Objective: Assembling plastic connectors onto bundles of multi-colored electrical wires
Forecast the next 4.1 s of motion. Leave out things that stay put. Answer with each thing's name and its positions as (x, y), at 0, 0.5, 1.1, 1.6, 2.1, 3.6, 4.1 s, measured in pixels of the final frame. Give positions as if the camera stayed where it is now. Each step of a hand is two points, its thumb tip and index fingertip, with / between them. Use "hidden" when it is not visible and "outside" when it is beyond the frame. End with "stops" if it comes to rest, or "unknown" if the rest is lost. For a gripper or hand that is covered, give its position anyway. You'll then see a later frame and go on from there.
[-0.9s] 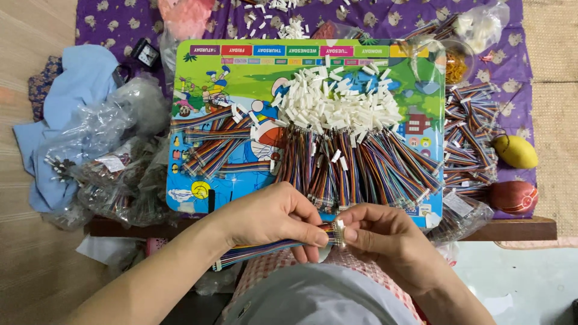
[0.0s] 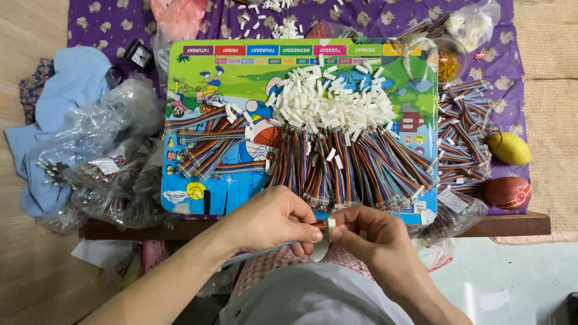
multi-colored wire bundle: (275, 246) (292, 238) (304, 218) (215, 142) hidden hidden hidden
multi-colored wire bundle: hidden hidden hidden hidden hidden (305, 240) (308, 223)
left hand: (322, 237)/(312, 246) (319, 236)/(310, 254) (319, 223)/(304, 239) (262, 157)/(262, 159) (273, 181)/(272, 185) (344, 210)/(338, 226) (333, 199)/(341, 201)
right hand: (331, 232)/(327, 229) (326, 234)/(324, 230) (328, 221)/(325, 217) (358, 191)/(352, 188) (312, 209)/(307, 215) (348, 181)/(375, 223) (341, 187)/(342, 212)

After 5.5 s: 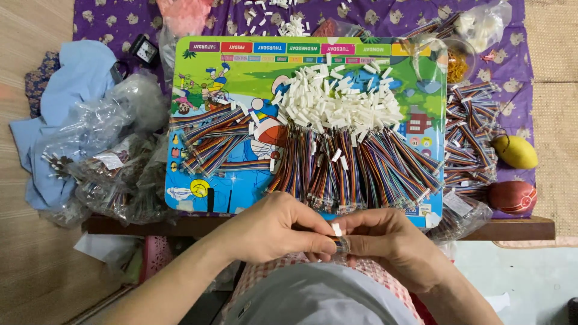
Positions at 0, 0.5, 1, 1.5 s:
multi-colored wire bundle: (312, 244) (280, 246) (282, 243) (293, 237)
left hand: (333, 247)/(336, 250) (331, 246)/(326, 255) (331, 241)/(325, 250) (329, 235)/(323, 242)
right hand: (340, 246)/(329, 231) (350, 242)/(339, 228) (351, 240)/(340, 227) (344, 234)/(339, 230)

